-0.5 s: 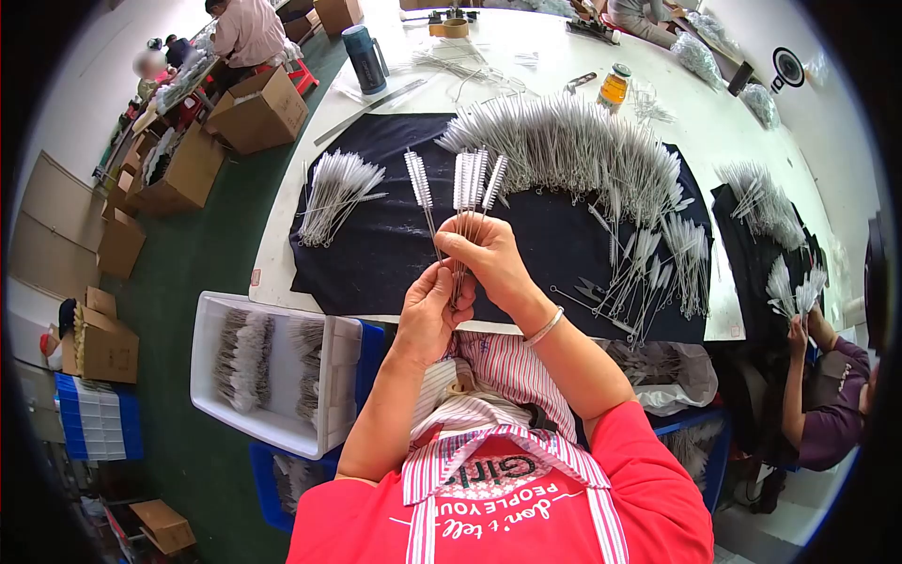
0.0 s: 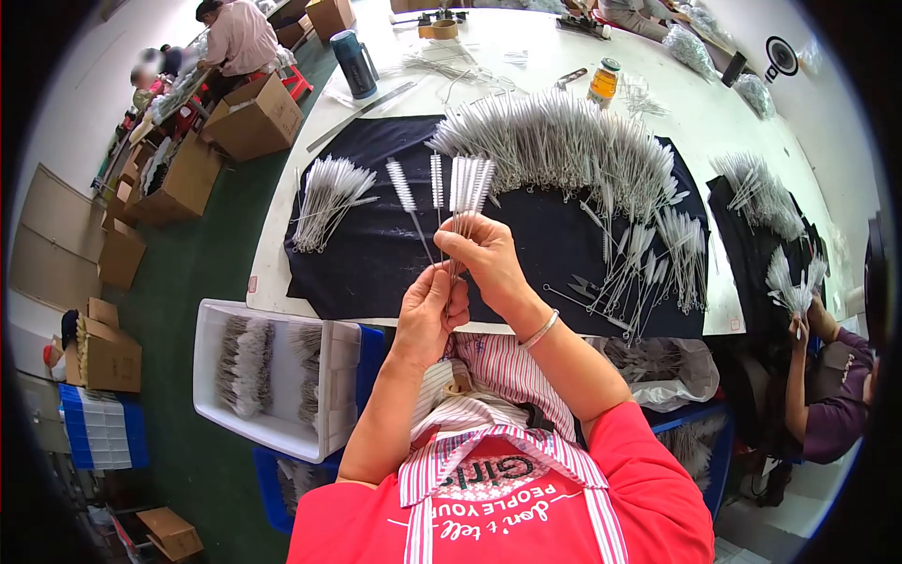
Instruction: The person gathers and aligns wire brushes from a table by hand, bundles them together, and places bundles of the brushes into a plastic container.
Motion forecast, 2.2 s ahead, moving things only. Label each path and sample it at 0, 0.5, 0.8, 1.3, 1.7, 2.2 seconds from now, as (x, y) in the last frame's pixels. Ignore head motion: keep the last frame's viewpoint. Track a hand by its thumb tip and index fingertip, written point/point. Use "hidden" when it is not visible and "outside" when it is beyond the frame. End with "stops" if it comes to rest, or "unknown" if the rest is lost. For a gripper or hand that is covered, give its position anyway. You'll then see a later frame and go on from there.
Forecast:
bundle of white wire brushes: (458, 209) (412, 227) (326, 205) (353, 195) hidden hidden
single white wire brush: hidden (587, 206) (589, 251) (659, 293) (652, 284) hidden
left hand: (441, 269)/(463, 266) (393, 277)/(401, 278) (297, 218)/(299, 211) (377, 206)/(366, 190) (629, 259)/(605, 253) (626, 274)/(614, 254)
right hand: (442, 235)/(443, 238) (622, 167)/(616, 163) (590, 261)/(585, 257) (658, 299)/(657, 302) (657, 288)/(656, 294) (652, 269)/(645, 273)

